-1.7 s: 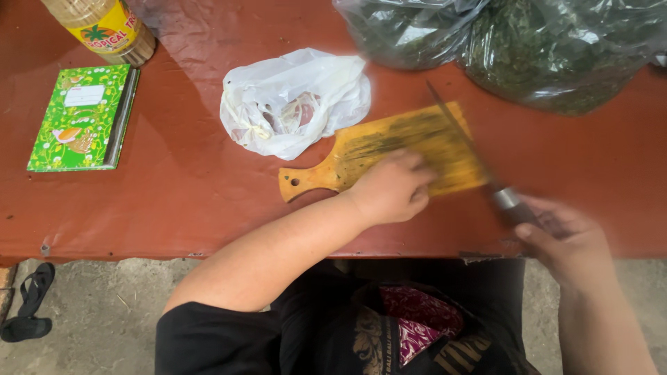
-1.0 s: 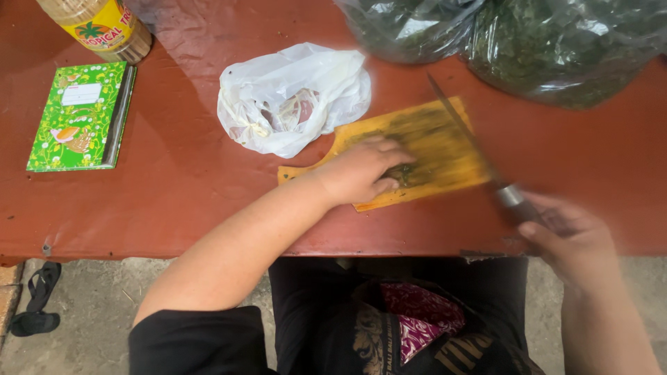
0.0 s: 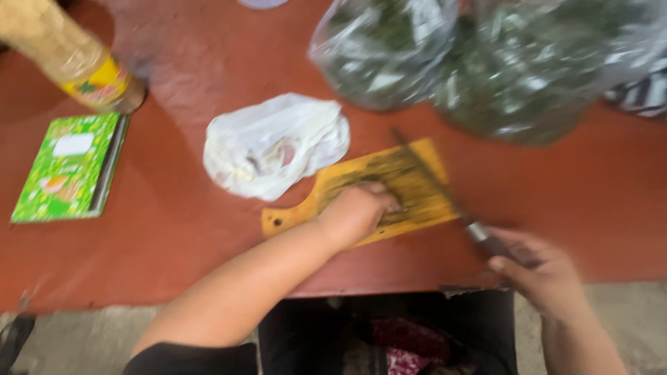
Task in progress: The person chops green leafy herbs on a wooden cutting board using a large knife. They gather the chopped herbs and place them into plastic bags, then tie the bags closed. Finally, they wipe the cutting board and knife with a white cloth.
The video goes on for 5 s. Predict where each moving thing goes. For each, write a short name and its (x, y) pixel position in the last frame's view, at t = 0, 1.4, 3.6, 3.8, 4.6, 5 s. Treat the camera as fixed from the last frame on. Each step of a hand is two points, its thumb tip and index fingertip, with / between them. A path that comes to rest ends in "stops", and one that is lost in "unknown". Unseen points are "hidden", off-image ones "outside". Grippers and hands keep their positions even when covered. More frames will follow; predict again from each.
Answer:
large knife with dark handle: (462, 216) (459, 216) (444, 228) (439, 233) (455, 225) (430, 190)
left hand: (382, 211)/(397, 209) (564, 15)/outside (490, 34)/(485, 30) unknown
right hand: (493, 263)/(489, 233) (479, 256)/(475, 227) (545, 191)/(542, 182) (488, 265)/(485, 235) (496, 265)/(491, 234) (477, 212)/(475, 188)

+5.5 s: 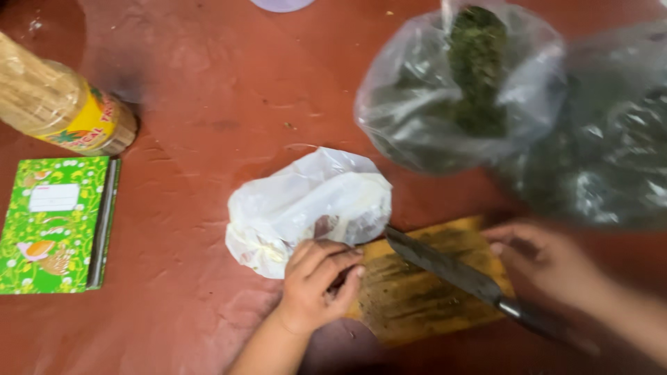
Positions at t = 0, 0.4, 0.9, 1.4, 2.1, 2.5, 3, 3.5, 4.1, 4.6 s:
smaller clear plastic bag of chopped herbs: (459, 89) (459, 89) (431, 93) (426, 94) (413, 93) (431, 77) (434, 92) (445, 114) (445, 121) (435, 124)
left hand: (359, 264)/(356, 256) (340, 251)/(334, 242) (122, 362)/(98, 349) (428, 75)/(402, 37) (327, 1)/(324, 8) outside outside (510, 75)/outside (491, 42)/(509, 35) (452, 13)/outside
right hand: (491, 251)/(484, 238) (445, 218)/(434, 211) (448, 81)/(492, 55) outside outside outside outside (600, 173)/(587, 132) outside outside

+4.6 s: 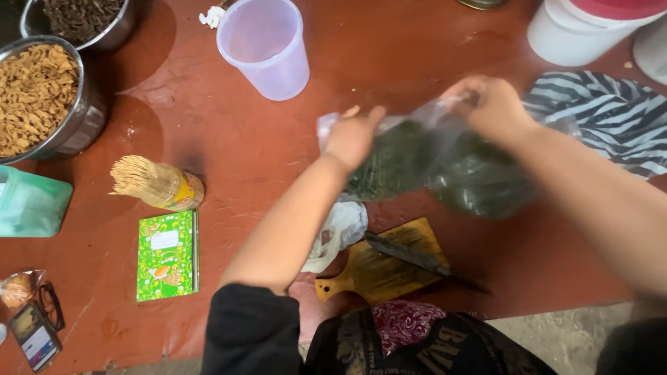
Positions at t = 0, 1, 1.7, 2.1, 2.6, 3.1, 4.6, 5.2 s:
smaller clear plastic bag of chopped herbs: (394, 156) (384, 165) (384, 164) (382, 163) (374, 164) (377, 147) (379, 156) (369, 164)
left hand: (366, 127)/(378, 117) (379, 128)/(376, 131) (385, 96)/(373, 81) (356, 160)/(356, 152) (375, 125)/(379, 117) (351, 65)/(350, 59) (332, 137)/(342, 118) (388, 189)/(382, 172)
right hand: (450, 108)/(447, 98) (415, 161)/(422, 129) (371, 165)/(368, 160) (374, 159)/(371, 149) (396, 138)/(396, 130) (382, 97)/(380, 90) (458, 128)/(464, 114) (387, 122)/(381, 115)

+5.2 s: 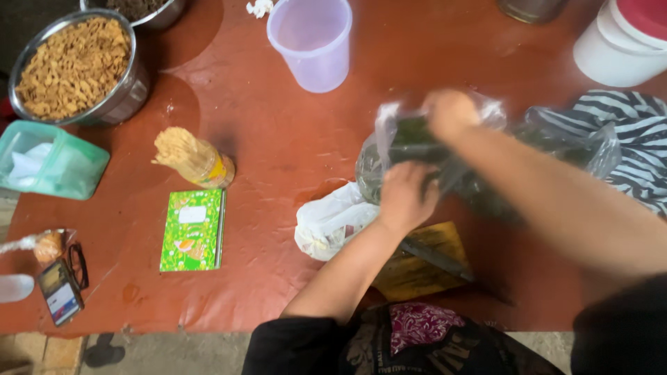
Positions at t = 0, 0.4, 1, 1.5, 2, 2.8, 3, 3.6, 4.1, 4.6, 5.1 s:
smaller clear plastic bag of chopped herbs: (410, 156) (409, 166) (421, 171) (414, 168) (416, 164) (421, 160) (422, 159) (416, 161) (410, 164) stops
left hand: (430, 181)/(427, 163) (443, 192)/(439, 162) (399, 134)/(394, 117) (411, 157)/(386, 128) (411, 144)/(403, 133) (405, 139)/(401, 132) (407, 136)/(397, 130) (407, 137)/(405, 126) (416, 134)/(407, 124) (418, 135)/(417, 133) (422, 146)/(411, 129)
right hand: (431, 116)/(426, 109) (432, 141)/(428, 136) (442, 172)/(448, 156) (435, 139)/(434, 128) (453, 119)/(456, 95) (496, 143)/(503, 124) (485, 162)/(494, 105) (444, 130)/(444, 122) (414, 136)/(419, 123) (415, 136)/(416, 129) (427, 152)/(428, 143)

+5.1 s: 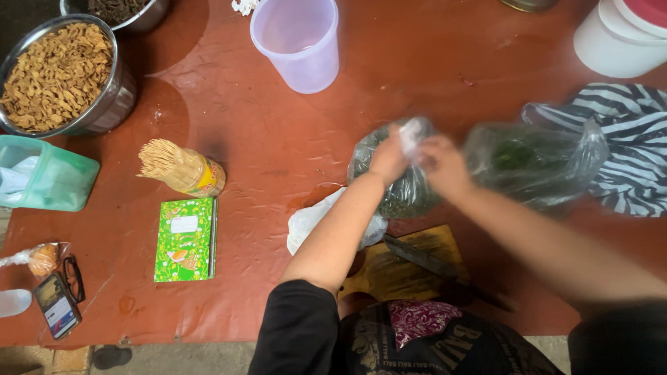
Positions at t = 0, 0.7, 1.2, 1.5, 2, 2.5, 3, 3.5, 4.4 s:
smaller clear plastic bag of chopped herbs: (400, 172) (401, 171) (400, 169) (399, 170) (401, 170) (403, 169) (408, 167) (412, 155) (409, 160)
left hand: (412, 150)/(400, 133) (407, 154)/(402, 127) (405, 158)/(404, 130) (409, 156)/(410, 144) (405, 169)/(405, 162) (389, 190)/(379, 182) (383, 149)/(386, 146) (365, 143)/(373, 141) (413, 135)/(411, 132)
right hand: (417, 158)/(417, 148) (422, 147)/(410, 140) (419, 149)/(412, 150) (412, 153)/(407, 156) (432, 150)/(422, 142) (426, 129)/(426, 130) (429, 115)/(427, 108) (455, 98)/(454, 85) (415, 117)/(408, 109)

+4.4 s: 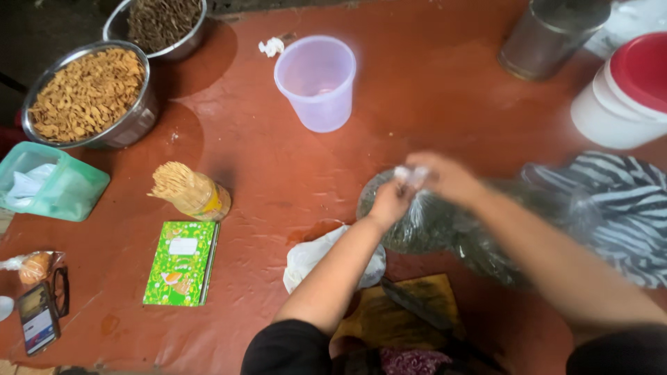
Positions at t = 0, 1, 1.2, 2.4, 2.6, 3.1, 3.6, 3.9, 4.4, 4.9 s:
smaller clear plastic bag of chopped herbs: (411, 209) (410, 212) (410, 212) (410, 212) (411, 211) (403, 177) (408, 164) stops
left hand: (416, 187)/(415, 183) (411, 193)/(402, 173) (411, 195)/(404, 177) (414, 213)/(402, 198) (415, 210)/(408, 198) (414, 162)/(412, 152) (436, 196)/(438, 188) (437, 235)/(441, 228) (448, 261)/(447, 256) (439, 278)/(446, 269)
right hand: (419, 172)/(413, 163) (419, 192)/(416, 187) (419, 197)/(417, 191) (463, 179)/(463, 170) (534, 204)/(535, 200) (630, 308)/(617, 302) (600, 284)/(598, 282) (575, 291)/(575, 287) (602, 311)/(578, 315) (595, 327)/(569, 318)

